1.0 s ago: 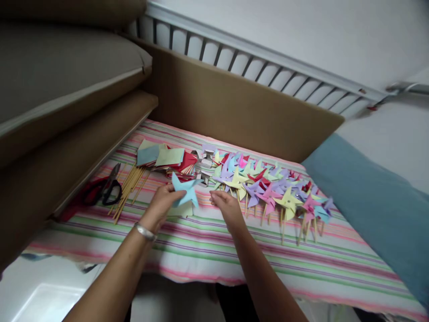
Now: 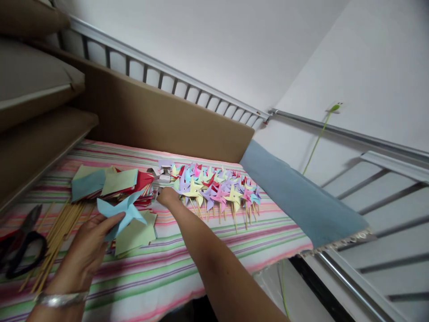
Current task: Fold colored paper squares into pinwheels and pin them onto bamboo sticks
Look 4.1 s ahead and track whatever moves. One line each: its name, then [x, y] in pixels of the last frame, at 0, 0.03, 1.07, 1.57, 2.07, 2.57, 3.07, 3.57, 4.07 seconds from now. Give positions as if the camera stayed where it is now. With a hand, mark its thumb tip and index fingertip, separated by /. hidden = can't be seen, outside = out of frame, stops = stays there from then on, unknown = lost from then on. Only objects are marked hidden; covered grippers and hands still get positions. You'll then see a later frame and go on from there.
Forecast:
light blue paper pinwheel: [125, 212] [124, 212] [116, 214] [122, 214] [125, 215] [128, 214] [144, 210] [163, 209] [160, 211]
small metal pin: hidden hidden hidden hidden [171, 218] [166, 220] [167, 207] [167, 213] [164, 213]
left hand: [130, 215]/[126, 208] [131, 215]/[126, 209] [122, 214]/[121, 212] [124, 214]/[124, 212] [127, 215]/[126, 212] [130, 215]/[130, 213] [147, 210]/[145, 208] [167, 209]/[165, 207] [164, 211]/[163, 207]

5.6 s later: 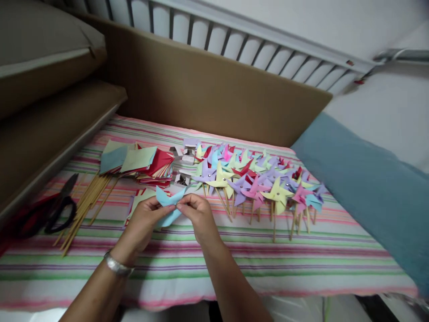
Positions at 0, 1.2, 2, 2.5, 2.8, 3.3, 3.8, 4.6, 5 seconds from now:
light blue paper pinwheel: [172, 205] [171, 204] [169, 203] [150, 227] [141, 236] [160, 236] [194, 215] [190, 209] [188, 208]
bamboo stick: [104, 201] [104, 201] [104, 201] [104, 201] [139, 199] [189, 195] [195, 200] [186, 200] [184, 200]
left hand: [177, 205]/[176, 198] [176, 205]/[175, 199] [168, 203]/[168, 198] [147, 231]/[152, 221] [138, 239]/[143, 229] [161, 233]/[161, 232] [187, 209]/[192, 209] [182, 207]/[186, 205] [178, 204]/[183, 202]
right hand: [178, 205]/[180, 205] [176, 204]/[182, 202] [179, 201]/[181, 193] [162, 195]/[156, 209] unknown

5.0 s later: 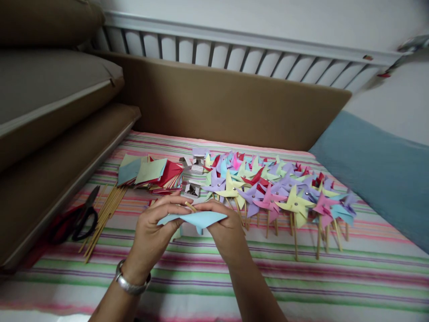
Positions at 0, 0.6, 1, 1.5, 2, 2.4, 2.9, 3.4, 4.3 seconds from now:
light blue paper pinwheel: [196, 219] [195, 219] [195, 219] [194, 220] [194, 221] [194, 220] [193, 220] [192, 218] [188, 213]
left hand: [187, 215]/[192, 214] [185, 216]/[190, 215] [185, 215]/[189, 215] [184, 216]/[187, 216] [184, 216]/[187, 215] [184, 215]/[186, 215] [185, 218]/[185, 218] [184, 217]/[183, 218] [182, 213]/[179, 216]
right hand: [199, 214]/[192, 209] [198, 215]/[191, 210] [198, 214]/[191, 211] [196, 213]/[190, 211] [196, 215]/[191, 210] [196, 214]/[190, 210] [196, 214]/[190, 211] [195, 215]/[191, 220] [195, 215]/[188, 214]

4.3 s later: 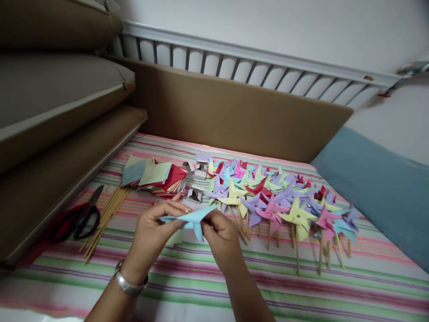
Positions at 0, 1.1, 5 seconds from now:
light blue paper pinwheel: [194, 218] [186, 205] [357, 229]
bamboo stick: hidden [203, 226] [364, 264]
left hand: [188, 218]/[185, 220] [164, 206]/[160, 182] unknown
right hand: [200, 220]/[193, 219] [208, 237]/[208, 239] [367, 269]/[365, 266]

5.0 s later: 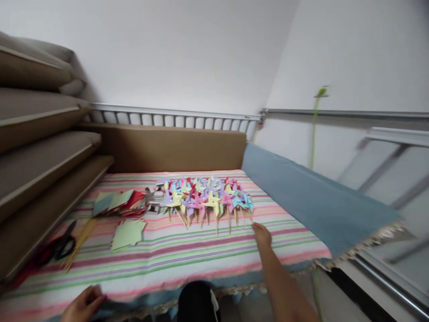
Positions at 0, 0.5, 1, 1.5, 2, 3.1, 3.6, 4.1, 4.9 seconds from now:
pale green paper square: [128, 233] [128, 233] [128, 233] [130, 230] [123, 222] [157, 207] [146, 208] [145, 202] [150, 204]
right hand: [255, 223]/[257, 223] [194, 265]/[192, 261] [180, 275]/[178, 281] [188, 273]/[187, 279] [190, 271]/[188, 275] [164, 208]/[164, 205] [158, 214]/[147, 212] [153, 213]/[148, 205] [160, 209]/[157, 208]

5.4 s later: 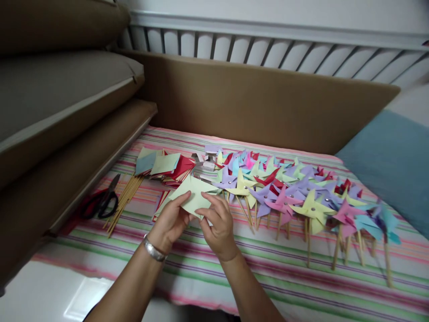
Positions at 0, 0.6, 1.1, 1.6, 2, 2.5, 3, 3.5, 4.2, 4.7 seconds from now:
pale green paper square: [194, 196] [191, 197] [199, 199] [200, 200] [202, 206] [206, 209] [184, 195] [190, 199] [198, 202] [200, 202]
left hand: [192, 192]/[196, 188] [193, 195]/[191, 189] [202, 200]/[202, 197] [205, 203]/[205, 197] [204, 206]/[202, 198] [208, 208]/[208, 204] [185, 196]/[185, 195] [192, 199]/[193, 197] [200, 204]/[200, 203] [204, 205]/[204, 202]
right hand: [205, 214]/[196, 212] [197, 210]/[193, 211] [204, 204]/[205, 206] [205, 202]/[206, 205] [209, 204]/[213, 190] [209, 205]/[210, 190] [209, 210]/[200, 204] [203, 211]/[198, 210] [203, 207]/[203, 209] [206, 204]/[206, 206]

